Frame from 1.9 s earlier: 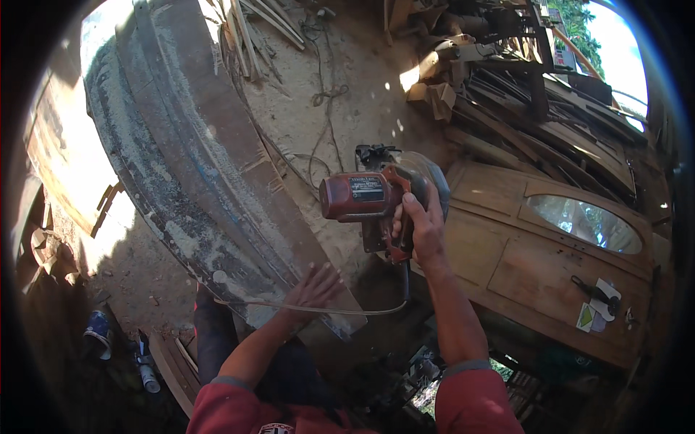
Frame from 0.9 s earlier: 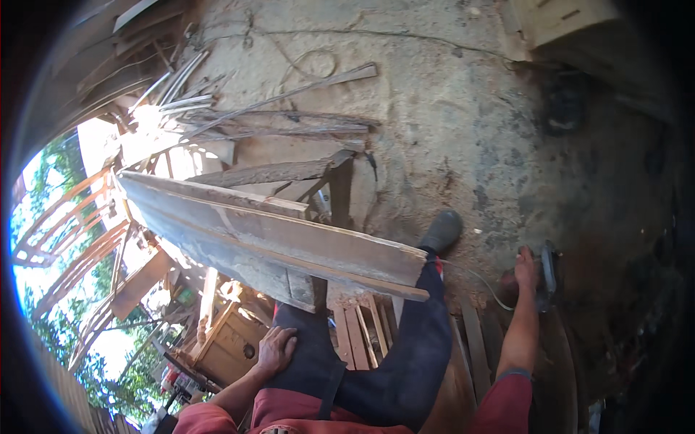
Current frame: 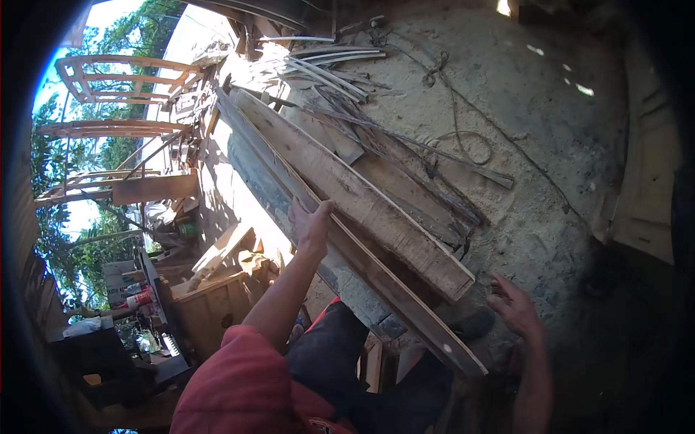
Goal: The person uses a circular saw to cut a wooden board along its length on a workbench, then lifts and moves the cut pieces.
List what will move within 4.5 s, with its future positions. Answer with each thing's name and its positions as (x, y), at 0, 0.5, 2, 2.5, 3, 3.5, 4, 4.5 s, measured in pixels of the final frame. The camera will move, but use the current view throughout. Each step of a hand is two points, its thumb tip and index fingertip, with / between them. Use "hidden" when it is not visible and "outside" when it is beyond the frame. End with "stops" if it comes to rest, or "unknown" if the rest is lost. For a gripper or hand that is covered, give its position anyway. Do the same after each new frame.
brown plywood guide board with a straight batten: (326, 231) (319, 210) (316, 189) (327, 195) (314, 198) (299, 195) (305, 184) (331, 186)
wooden plank with a bark edge: (353, 195) (334, 181) (344, 176) (345, 158) (338, 154) (327, 158) (326, 151) (337, 152)
left hand: (331, 203)/(295, 198) (333, 215)/(295, 206) (319, 206)/(304, 216) (319, 221)/(301, 236) (301, 216)/(292, 232) (291, 225)/(283, 234) (289, 202)/(282, 212) (320, 207)/(310, 219)
right hand: (489, 300)/(496, 273) (491, 349)/(510, 332) (453, 252)/(472, 256) (444, 219)/(456, 223) (434, 206)/(447, 208) (413, 201)/(424, 210) (390, 190)/(404, 197) (387, 194)/(403, 197)

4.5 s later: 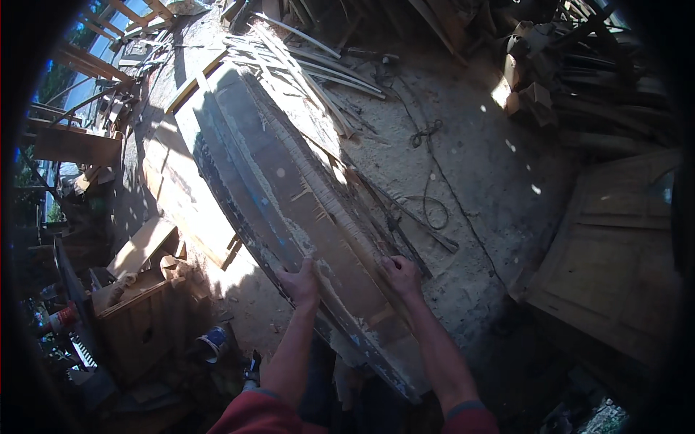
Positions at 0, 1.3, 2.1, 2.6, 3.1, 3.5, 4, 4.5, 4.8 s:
brown plywood guide board with a straight batten: (301, 222) (328, 255) (313, 235) (313, 229) (319, 230) (316, 226) (328, 236) (379, 310) (379, 310)
wooden plank with a bark edge: (331, 201) (359, 247) (340, 215) (347, 207) (355, 213) (351, 203) (352, 203) (387, 284) (387, 284)
left hand: (307, 258)/(287, 263) (309, 250)/(290, 252) (311, 250)/(293, 253) (316, 247)/(287, 250) (354, 245)/(319, 202) (356, 245)/(320, 201) (360, 260)/(332, 208) (316, 232)/(305, 190) (316, 235)/(304, 191)
right hand: (382, 260)/(388, 262) (430, 349)/(433, 342) (429, 350)/(432, 343) (430, 346)/(434, 339) (435, 345)/(439, 336) (412, 318)/(419, 304) (421, 325)/(428, 316) (463, 365)/(461, 365) (426, 370)/(429, 372)

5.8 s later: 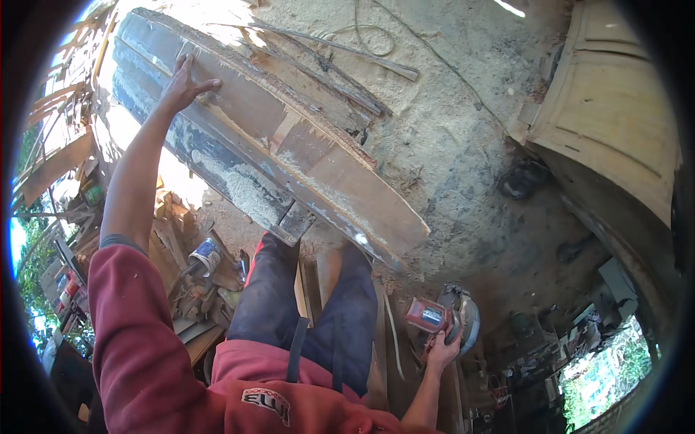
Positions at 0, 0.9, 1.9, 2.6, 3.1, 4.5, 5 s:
red circular saw: (446, 317) (390, 268) (367, 231) (347, 218) (330, 208) (258, 163) (232, 149)
left hand: (216, 83)/(187, 54) (232, 84)/(199, 55) (234, 85)/(197, 56) stops
right hand: (440, 334)/(454, 326) (379, 322)/(412, 285) (365, 292)/(385, 248) (350, 279)/(368, 234) (337, 272)/(357, 225) (276, 233)/(296, 175) (250, 213)/(270, 155)

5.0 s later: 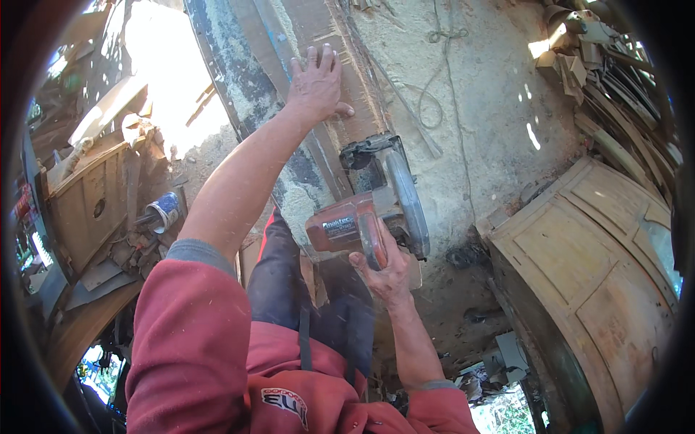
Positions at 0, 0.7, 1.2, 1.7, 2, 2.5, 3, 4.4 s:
red circular saw: (371, 208) (361, 179) (353, 159) (342, 138) (346, 139) (346, 137) (339, 116) (311, 53)
left hand: (351, 113)/(334, 52) (331, 89)/(334, 57) (325, 90)/(336, 57) (328, 81)/(335, 55) (317, 44)/(323, 19) (309, 34)/outside (312, 34)/outside (302, 17)/outside
right hand: (350, 255)/(380, 218) (338, 228)/(371, 187) (329, 207)/(363, 167) (317, 183)/(354, 145) (317, 183)/(353, 147) (320, 186)/(355, 148) (312, 164)/(350, 125) (279, 85)/(325, 56)

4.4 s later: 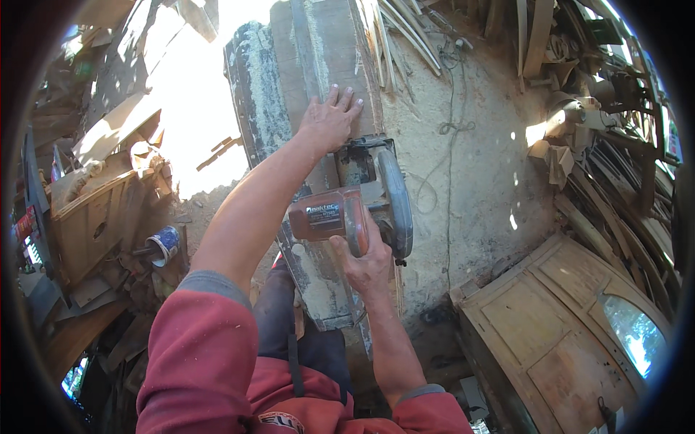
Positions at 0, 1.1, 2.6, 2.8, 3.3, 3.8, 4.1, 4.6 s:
red circular saw: (356, 206) (353, 177) (343, 161) (341, 156) (338, 132) (331, 108) (327, 94) (321, 70)
left hand: (339, 127)/(359, 100) (335, 117)/(356, 93) (385, 273)/(400, 261) (384, 274)/(398, 262) (383, 276)/(396, 265) stops
right hand: (330, 238)/(365, 206) (320, 202)/(356, 168) (317, 180)/(348, 148) (316, 174)/(347, 143) (310, 145)/(345, 114) (302, 114)/(337, 88) (300, 100)/(334, 77) (297, 70)/(319, 65)

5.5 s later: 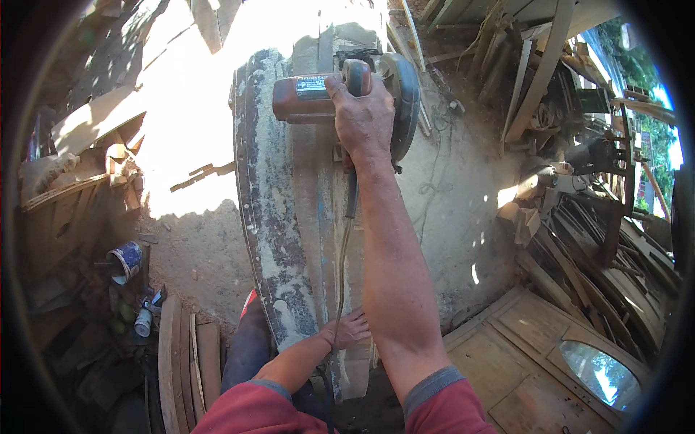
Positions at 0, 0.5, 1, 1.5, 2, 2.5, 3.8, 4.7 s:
red circular saw: (351, 95) (357, 71) (348, 53) (363, 45) (364, 35) (366, 27) (469, 311) (307, 412)
left hand: (359, 333)/(369, 328) (359, 334)/(370, 327) (360, 335)/(369, 328) (357, 336)/(370, 329) (345, 333)/(357, 325) (341, 333)/(353, 325) (352, 333)/(368, 323) (281, 405)/(291, 392)
right hand: (330, 79)/(348, 82) (337, 52)/(351, 57) (334, 31)/(342, 39) (326, 18)/(347, 27) (324, 4)/(346, 12) outside/(348, 0) (486, 310)/(487, 301) (310, 397)/(312, 394)

